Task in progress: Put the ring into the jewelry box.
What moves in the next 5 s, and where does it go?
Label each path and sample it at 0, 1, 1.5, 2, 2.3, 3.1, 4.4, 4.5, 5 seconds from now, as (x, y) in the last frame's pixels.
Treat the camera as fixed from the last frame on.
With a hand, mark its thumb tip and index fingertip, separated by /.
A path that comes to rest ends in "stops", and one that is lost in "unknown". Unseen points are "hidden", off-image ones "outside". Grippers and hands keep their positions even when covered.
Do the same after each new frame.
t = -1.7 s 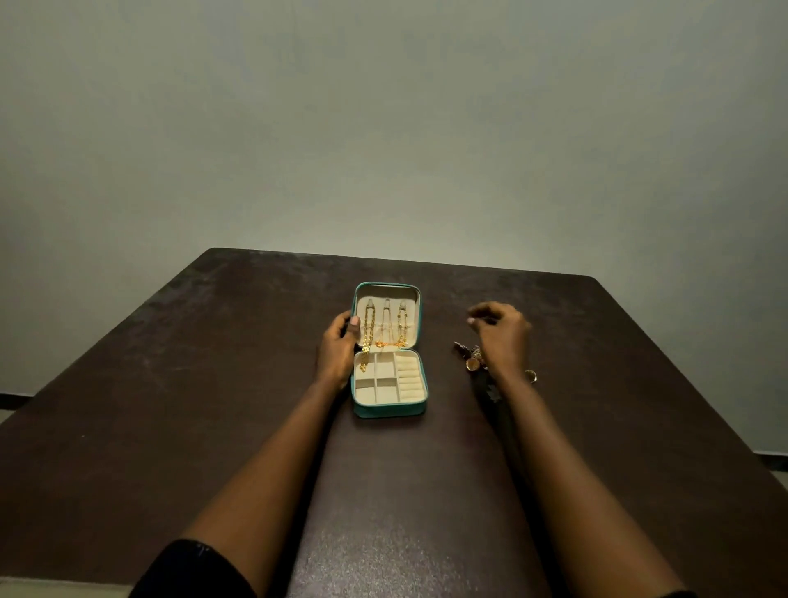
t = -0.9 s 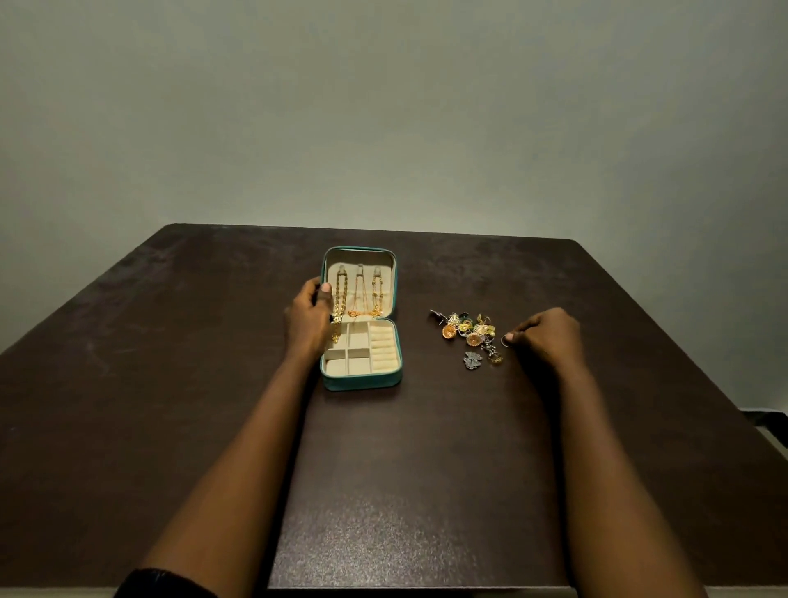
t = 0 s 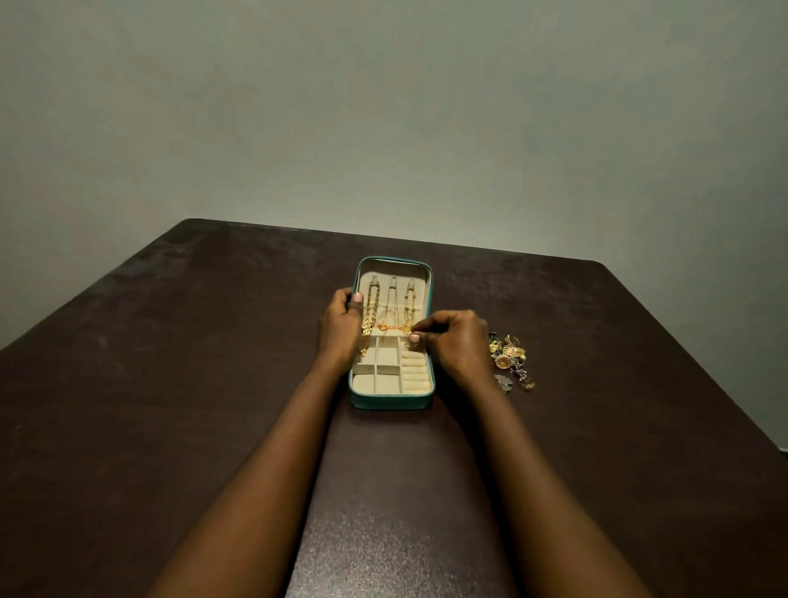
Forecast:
gold ring: hidden hidden hidden hidden (514, 343) (487, 309) (428, 326) (421, 329) (407, 346)
right hand: (411, 335)/(412, 327) (408, 344)/(411, 333) (419, 332)/(418, 327) (462, 315)/(459, 309) (528, 337)/(527, 334) (492, 323)/(492, 315) (430, 330)/(424, 325) (423, 333)/(421, 324) (417, 344)/(410, 347)

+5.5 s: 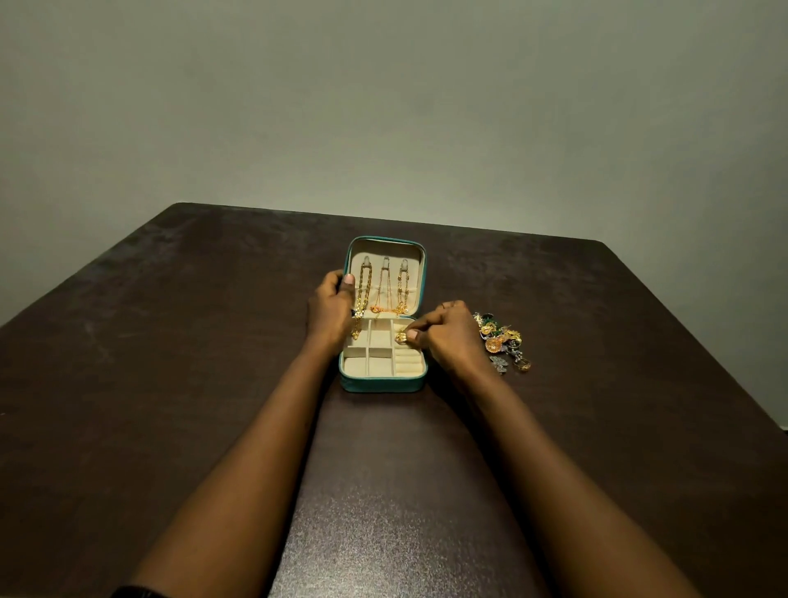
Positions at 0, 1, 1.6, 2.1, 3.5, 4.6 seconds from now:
gold ring: (524, 366) (524, 366) (524, 366) (520, 344) (413, 340) (411, 348)
right hand: (410, 330)/(407, 321) (421, 327)/(417, 316) (540, 362)/(521, 355) (526, 348)/(521, 344) (421, 335)/(413, 336) (411, 331)/(418, 327)

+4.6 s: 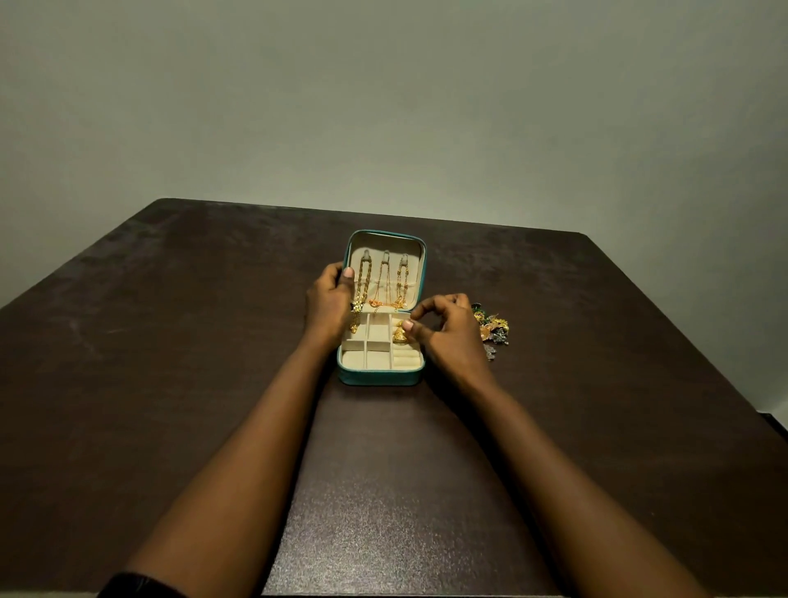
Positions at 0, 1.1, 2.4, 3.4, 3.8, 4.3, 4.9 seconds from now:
silver ring: hidden hidden hidden (495, 310) (495, 302) (508, 285) (469, 290)
right hand: (401, 321)/(408, 316) (494, 311)/(493, 305) (518, 307)/(508, 304) (500, 304)/(493, 301) (500, 296)/(492, 298) (519, 281)/(513, 282) (466, 291)/(464, 277)

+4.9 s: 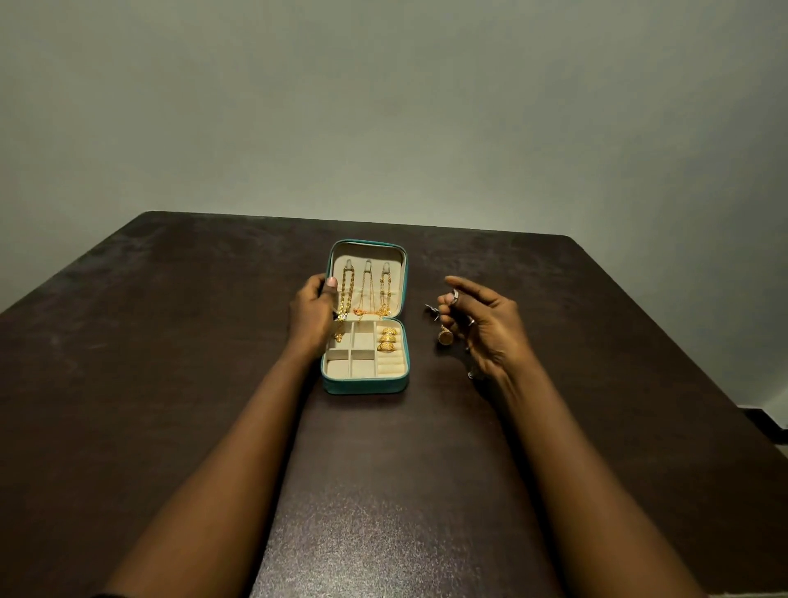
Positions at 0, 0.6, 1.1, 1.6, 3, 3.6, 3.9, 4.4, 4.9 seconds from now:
silver ring: (453, 296) (403, 321) (388, 352) stops
wide gold ring: hidden hidden hidden hidden hidden hidden hidden (493, 342) (495, 303)
right hand: (448, 297)/(446, 284) (404, 327)/(401, 313) (395, 346)/(392, 334) (400, 345)/(393, 340) (503, 319)/(503, 316) (487, 319)/(497, 313) (488, 319)/(483, 313) (495, 342)/(492, 342) (490, 309)/(491, 300)

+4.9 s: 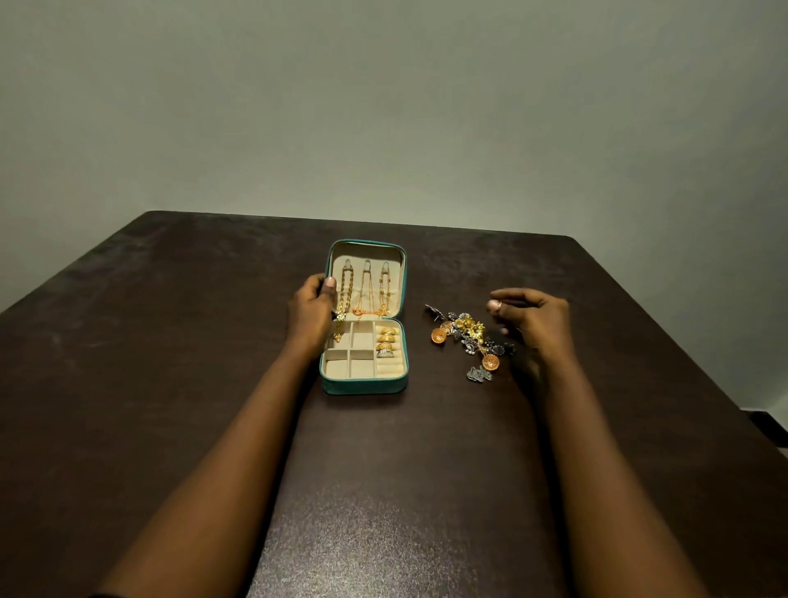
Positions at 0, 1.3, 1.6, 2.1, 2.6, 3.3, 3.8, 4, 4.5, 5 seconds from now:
wide gold ring: (495, 303) (419, 314) (412, 310) (397, 342) (387, 355) stops
right hand: (490, 309)/(490, 299) (416, 319)/(410, 306) (413, 321)/(407, 312) (398, 351)/(397, 335) (385, 360)/(382, 341) (397, 351)/(397, 341) (394, 348)/(383, 331) (379, 364)/(374, 348) (391, 348)/(378, 353) (385, 351)/(388, 336)

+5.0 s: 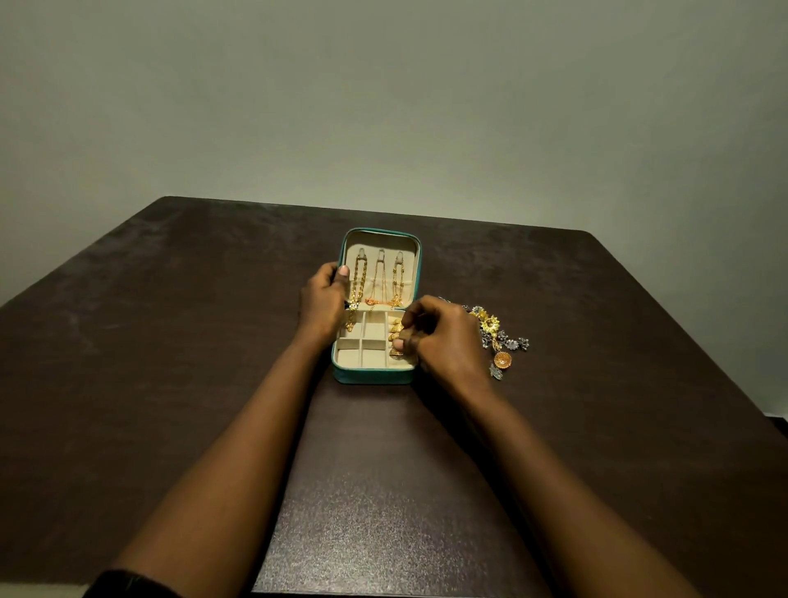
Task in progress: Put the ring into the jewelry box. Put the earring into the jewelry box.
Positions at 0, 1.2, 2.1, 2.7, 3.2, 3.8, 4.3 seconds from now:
gold bell earring: (502, 359) (502, 359) (502, 359) (498, 335) (511, 316) (525, 300) (521, 300)
gold bell earring: hidden hidden (451, 325) hidden hidden hidden (459, 306)
left hand: (341, 265)/(356, 269) (344, 266)/(356, 269) (342, 270)/(341, 256) (459, 299)/(468, 292) (460, 312)/(460, 296) (452, 308)/(452, 300) (459, 286)/(460, 283)
right hand: (397, 341)/(401, 326) (395, 343)/(401, 329) (474, 306)/(475, 303) (489, 333)/(484, 333) (506, 308)/(497, 299) (511, 293)/(518, 282) (513, 292)/(519, 279)

